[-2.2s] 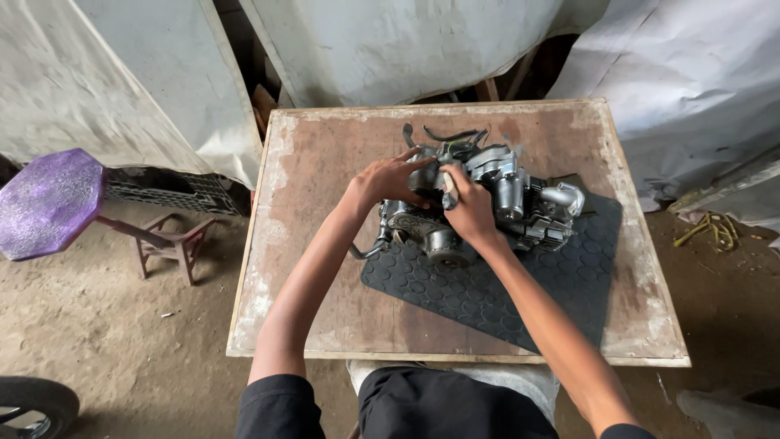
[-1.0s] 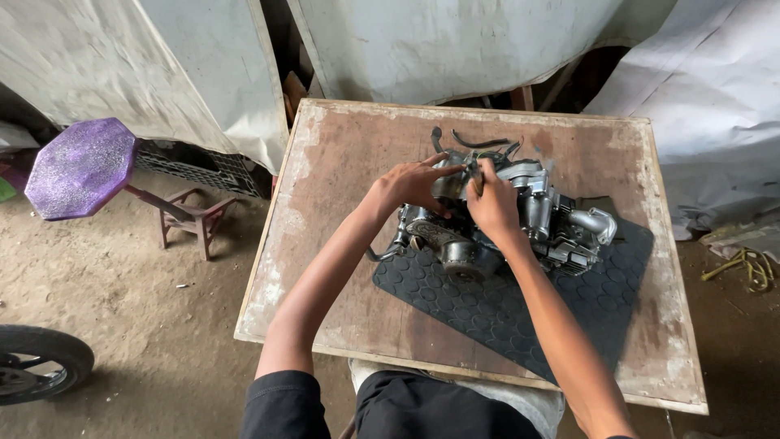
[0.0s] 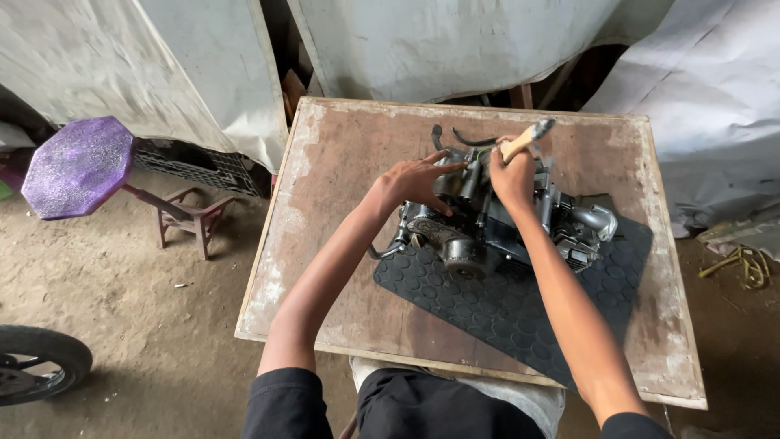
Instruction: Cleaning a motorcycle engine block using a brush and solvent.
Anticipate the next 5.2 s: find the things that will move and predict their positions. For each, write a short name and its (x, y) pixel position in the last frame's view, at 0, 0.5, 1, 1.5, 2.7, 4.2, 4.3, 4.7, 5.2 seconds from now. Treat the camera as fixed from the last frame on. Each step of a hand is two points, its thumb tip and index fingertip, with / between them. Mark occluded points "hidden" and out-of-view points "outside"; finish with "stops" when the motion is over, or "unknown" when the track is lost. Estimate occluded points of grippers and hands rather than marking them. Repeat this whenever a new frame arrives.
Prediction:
wooden-handled paintbrush: (514, 146) (519, 190) (527, 155) (524, 184) (526, 192) (510, 156) (506, 174) (524, 227) (523, 221)
right hand: (491, 149)/(494, 146) (495, 195)/(496, 187) (500, 158)/(496, 154) (491, 193)/(485, 184) (492, 209)/(488, 198) (499, 166)/(496, 149) (489, 185)/(484, 163) (518, 243)/(498, 222) (513, 236)/(515, 230)

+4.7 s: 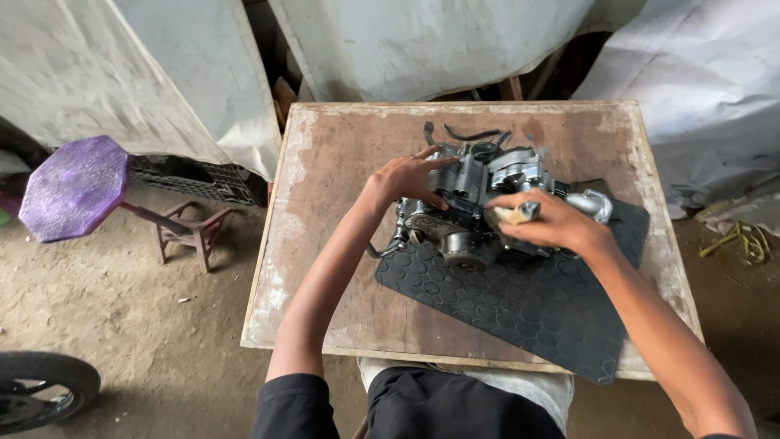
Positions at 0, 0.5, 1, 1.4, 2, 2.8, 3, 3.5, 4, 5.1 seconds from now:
wooden-handled paintbrush: (512, 215) (511, 209) (504, 179) (485, 246) (468, 237) (464, 251) (485, 231) (472, 177) (474, 233) (487, 187)
left hand: (445, 213)/(453, 161) (444, 213)/(451, 161) (440, 211)/(449, 159) (443, 212)/(450, 162) (436, 201)/(448, 161) (407, 188)/(447, 163) (408, 189)/(447, 163) (413, 186)/(445, 166) (413, 188)/(451, 162) (417, 193)/(451, 162)
right hand: (507, 230)/(487, 212) (502, 224)/(504, 219) (489, 195)/(491, 181) (483, 258)/(475, 242) (469, 244)/(457, 223) (471, 247)/(452, 225) (473, 244)/(467, 227) (475, 192)/(454, 172) (471, 234)/(456, 218) (469, 190)/(465, 173)

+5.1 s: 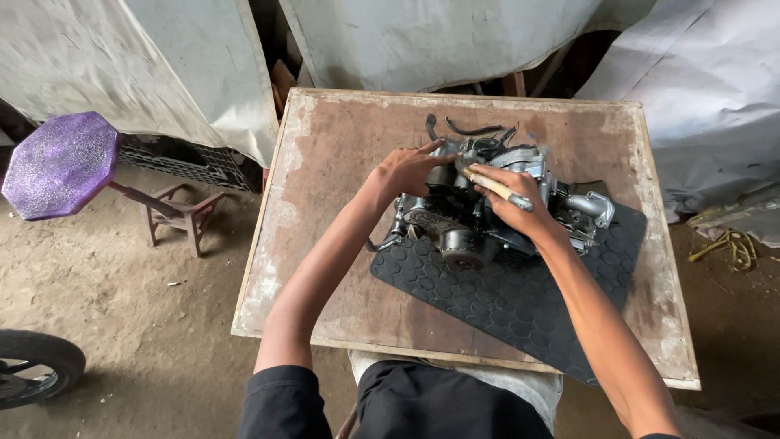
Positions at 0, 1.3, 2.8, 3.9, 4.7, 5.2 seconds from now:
wooden-handled paintbrush: (492, 185) (477, 186) (515, 184) (537, 132) (550, 168) (520, 163)
left hand: (420, 188)/(455, 158) (444, 183)/(440, 181) (415, 188)/(456, 142) (414, 171)/(440, 142) (422, 165)/(446, 157) (420, 165)/(443, 156)
right hand: (474, 188)/(471, 170) (469, 186)/(450, 169) (492, 193)/(477, 179) (506, 139)/(523, 150) (517, 166)/(515, 157) (491, 172)/(489, 166)

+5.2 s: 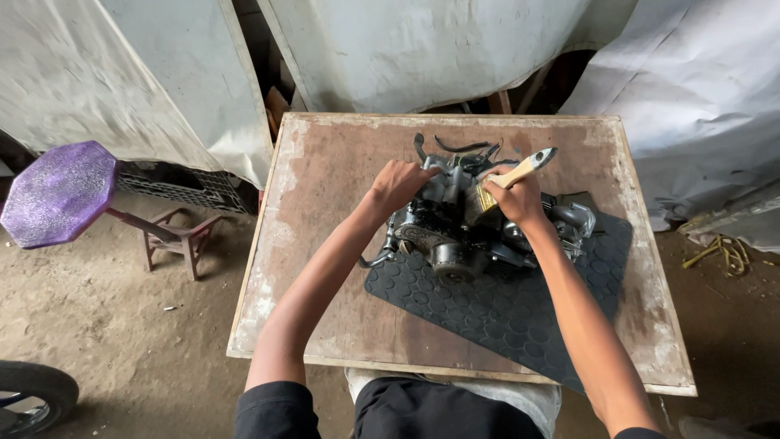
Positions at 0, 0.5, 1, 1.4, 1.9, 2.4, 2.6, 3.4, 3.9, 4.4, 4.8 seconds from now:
wooden-handled paintbrush: (509, 178) (530, 210) (509, 180) (504, 208) (481, 188) (522, 168) (505, 157) (520, 197) (485, 208) (511, 168) (484, 197)
right hand: (482, 187)/(480, 181) (502, 212)/(497, 203) (482, 185)/(482, 176) (483, 216)/(475, 205) (466, 183)/(461, 171) (495, 167)/(489, 155) (485, 157)/(482, 152) (488, 193)/(490, 174) (471, 212)/(463, 192) (486, 174)/(480, 162) (471, 206)/(461, 186)

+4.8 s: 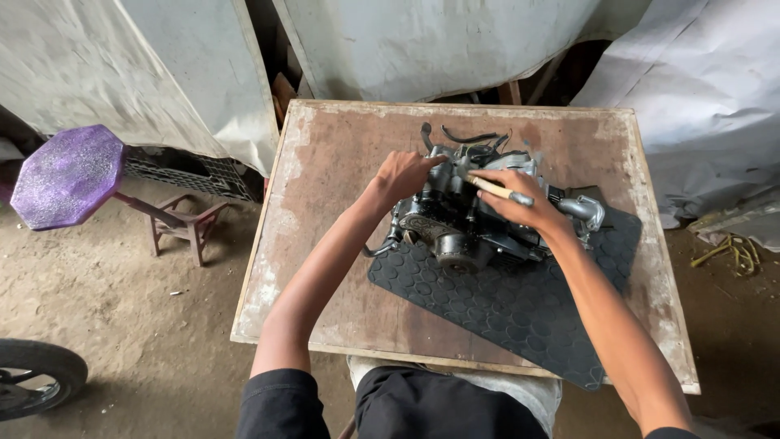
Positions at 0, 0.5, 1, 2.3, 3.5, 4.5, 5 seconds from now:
wooden-handled paintbrush: (492, 188) (523, 178) (497, 187) (510, 194) (495, 157) (497, 160) (505, 229)
left hand: (422, 175)/(443, 161) (419, 174)/(443, 160) (418, 178)/(444, 160) (451, 207)/(449, 151) stops
right hand: (479, 197)/(470, 177) (492, 196)/(481, 182) (480, 192)/(476, 173) (487, 200)/(479, 189) (482, 162)/(478, 149) (483, 168)/(480, 153) (482, 232)/(477, 211)

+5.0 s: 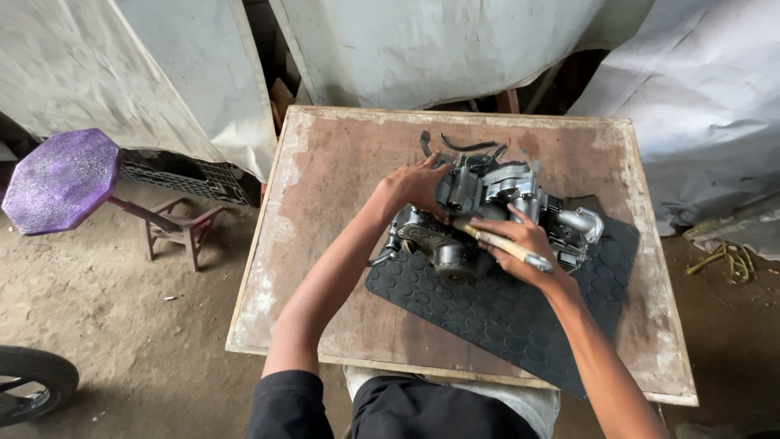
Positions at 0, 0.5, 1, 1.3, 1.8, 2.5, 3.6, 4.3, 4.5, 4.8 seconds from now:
wooden-handled paintbrush: (502, 244) (494, 164) (490, 204) (499, 239) (486, 174) (505, 244) (503, 243) (474, 195) (480, 213) (499, 247)
right hand: (479, 246)/(474, 226) (477, 173)/(473, 162) (473, 210)/(470, 192) (481, 242)/(473, 226) (473, 183)/(470, 168) (488, 253)/(478, 239) (480, 242)/(470, 224) (462, 196)/(462, 168) (470, 215)/(466, 191) (485, 255)/(473, 236)

